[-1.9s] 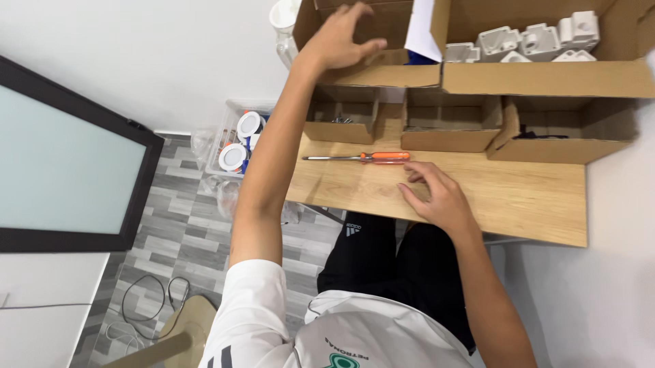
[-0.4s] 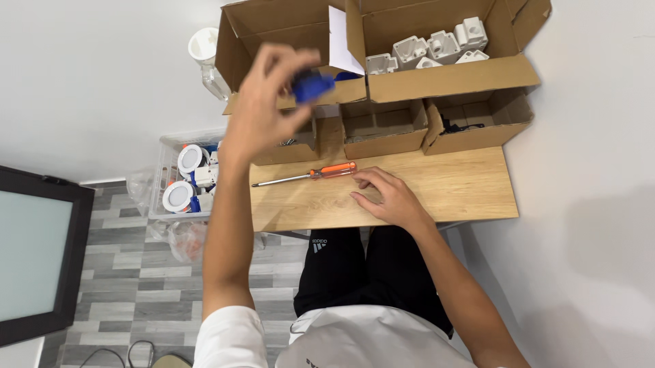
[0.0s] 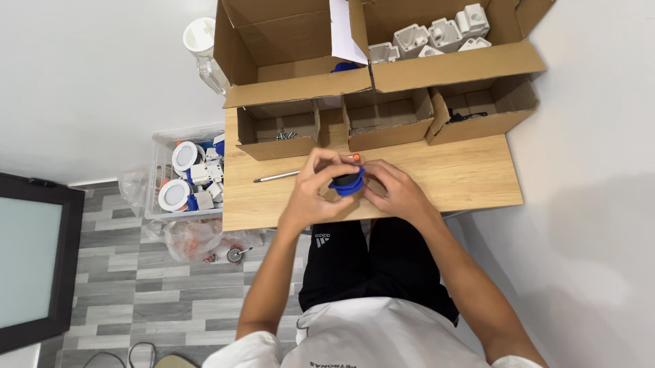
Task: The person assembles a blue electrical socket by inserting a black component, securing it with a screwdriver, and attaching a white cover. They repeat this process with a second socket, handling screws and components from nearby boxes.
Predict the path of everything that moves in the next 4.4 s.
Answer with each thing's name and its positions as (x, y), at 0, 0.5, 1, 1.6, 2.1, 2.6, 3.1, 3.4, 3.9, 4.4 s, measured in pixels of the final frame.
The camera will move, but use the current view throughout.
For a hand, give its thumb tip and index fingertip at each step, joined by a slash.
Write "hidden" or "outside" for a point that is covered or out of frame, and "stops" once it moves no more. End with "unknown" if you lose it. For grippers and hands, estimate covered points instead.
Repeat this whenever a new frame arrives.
blue socket with black insert: (347, 181) (363, 191) (367, 192) stops
black gasket: hidden hidden hidden hidden (477, 89) (416, 165) (373, 190) (371, 191) (367, 185) (367, 187)
left hand: (353, 193)/(357, 171) (364, 200)/(374, 184) (375, 208)/(379, 185) (376, 212)/(366, 173) (375, 215)/(365, 176) (361, 204)/(346, 173) (358, 192)/(360, 190) stops
right hand: (358, 185)/(355, 170) (456, 113)/(462, 112) (458, 110)/(458, 101) (463, 101)/(464, 108) (486, 92)/(489, 84) (425, 165)/(434, 152) (381, 186)/(379, 181) (384, 195)/(383, 190) (383, 194)/(378, 193) (382, 195)/(377, 194)

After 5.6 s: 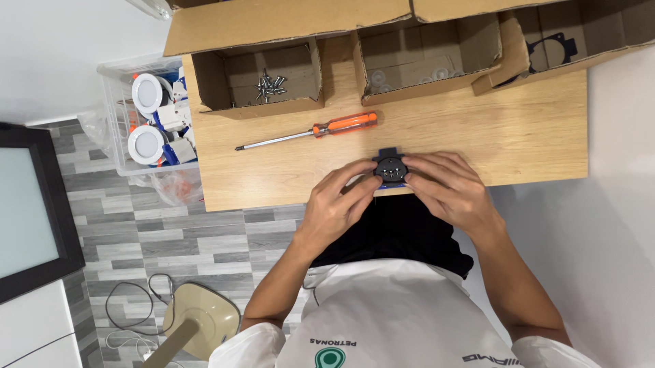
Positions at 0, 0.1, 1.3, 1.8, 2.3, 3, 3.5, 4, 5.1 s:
blue socket with black insert: (390, 170) (390, 170) (392, 159) (389, 158) (392, 154) (373, 158) (373, 165) (375, 168) (366, 176)
black gasket: (390, 168) (390, 168) (393, 165) (390, 166) (393, 165) (371, 164) (372, 165) (375, 171) hidden
white socket housing: hidden hidden hidden hidden outside outside outside outside (386, 180)
left hand: (374, 184)/(381, 180) (372, 185)/(380, 182) (393, 187)/(374, 172) (391, 183)/(375, 162) (378, 162)/(379, 142) (378, 187)/(372, 129) (379, 189)/(376, 139) (383, 208)/(372, 146) (381, 212)/(365, 171)
right hand: (407, 178)/(404, 179) (409, 180)/(402, 182) (414, 162)/(409, 147) (406, 155)/(400, 150) (407, 159)/(407, 153) (389, 151)/(379, 149) outside outside (395, 170)/(393, 159)

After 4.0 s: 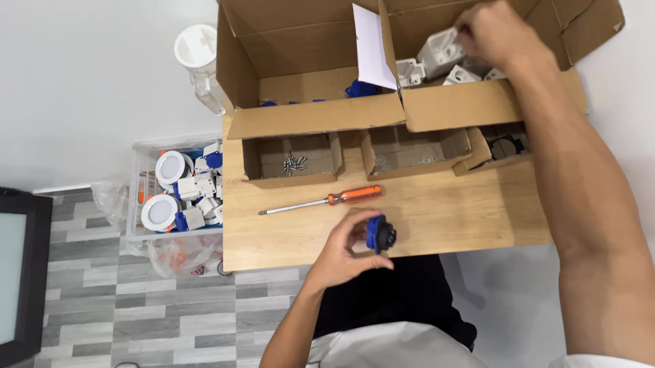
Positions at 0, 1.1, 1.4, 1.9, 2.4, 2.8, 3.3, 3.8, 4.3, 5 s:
blue socket with black insert: (380, 234) (378, 246) (388, 244) (387, 239) (386, 241) stops
white socket housing: (441, 51) (391, 244) (397, 248) (386, 249) (385, 251) (385, 245) (378, 250) stops
left hand: (390, 267)/(379, 213) (392, 267)/(378, 230) (400, 263)/(390, 228) (401, 262)/(392, 227) (403, 263)/(394, 231) (402, 252)/(394, 231) (403, 251)/(392, 232) (404, 257)/(394, 232) stops
right hand: (468, 37)/(458, 35) (398, 234)/(396, 225) (414, 223)/(403, 217) (396, 255)/(397, 225) (397, 256)/(397, 226) (396, 255)/(396, 225) (405, 182)/(399, 165) (378, 167)/(373, 143) (397, 154)/(379, 162) (428, 165)/(415, 151)

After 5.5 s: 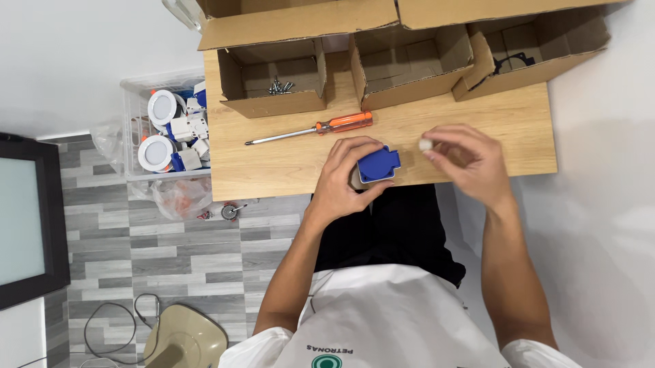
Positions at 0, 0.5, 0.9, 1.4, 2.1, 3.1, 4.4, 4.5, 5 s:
blue socket with black insert: (378, 165) (378, 166) (376, 169) (376, 176) (391, 192) (334, 193) (367, 163) (370, 160) (367, 150)
white socket housing: (368, 178) (367, 177) (366, 178) (373, 177) (392, 166) (337, 171) (354, 171) (356, 170) (353, 158)
small translucent white plug: (425, 145) (405, 163) (403, 167) (403, 170) hidden hidden hidden hidden hidden
orange-handled screwdriver: (318, 128) (318, 128) (318, 128) (318, 128) (318, 128) (318, 128) (426, 102) (431, 96) (323, 53)
left hand: (393, 181)/(383, 145) (392, 183)/(378, 149) (391, 186)/(377, 151) (391, 196)/(376, 161) (394, 203)/(396, 185) (340, 203)/(331, 184) (376, 182)/(361, 145) (380, 178)/(363, 140) (374, 156)/(361, 127)
right hand: (424, 156)/(426, 136) (407, 168)/(404, 155) (405, 171)/(402, 159) (400, 174)/(404, 164) (424, 158)/(416, 184) (346, 148)/(348, 141) (516, 103)/(532, 61) (518, 101)/(506, 71) (342, 94)/(352, 69)

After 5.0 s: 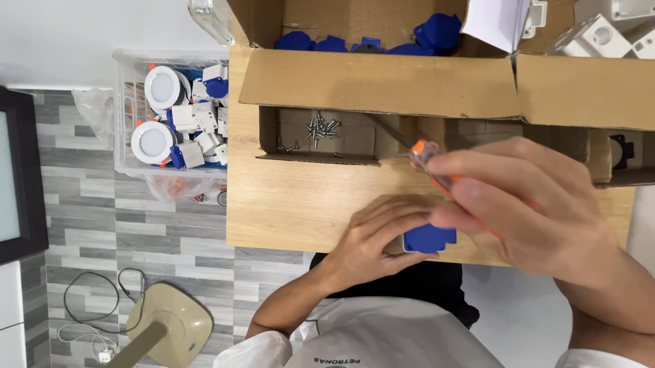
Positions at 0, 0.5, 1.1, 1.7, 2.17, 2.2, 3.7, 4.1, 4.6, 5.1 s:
orange-handled screwdriver: (422, 153) (404, 134) (441, 155) (603, 251) (607, 292) (608, 292) (610, 311) (564, 293) (575, 300) (551, 270)
small metal screw: hidden hidden (374, 135) (404, 201) (417, 247) (417, 248) (509, 317) (497, 306) (502, 317) hidden
left hand: (438, 253)/(430, 218) (439, 253)/(430, 219) (440, 255)/(430, 219) (392, 234)/(371, 204) (422, 242)/(415, 233) (422, 243)/(415, 234) (454, 258)/(440, 204) (451, 260)/(443, 208) (454, 261)/(446, 214) (453, 260)/(445, 213)
right hand: (436, 209)/(461, 188) (402, 173)/(415, 148) (455, 177)/(467, 149) outside outside outside (621, 261)/outside (558, 244)/outside (587, 272)/outside (489, 242)/(631, 195)

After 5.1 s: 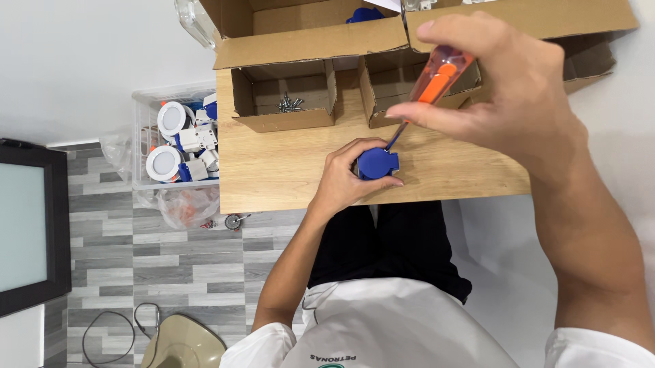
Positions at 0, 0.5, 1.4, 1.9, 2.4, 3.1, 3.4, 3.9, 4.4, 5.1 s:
orange-handled screwdriver: (413, 110) (402, 119) (402, 123) (401, 124) (400, 126) (400, 126) (401, 122) (403, 129) (403, 124) (402, 123)
right hand: (383, 115)/(428, 35) (408, 123)/(410, 54) (405, 128)/(404, 63) (379, 141)/(399, 76) (396, 128)/(412, 62) (415, 132)/(400, 70) (388, 124)/(407, 66) (428, 123)/(397, 71) (375, 134)/(402, 81) (380, 131)/(423, 67)

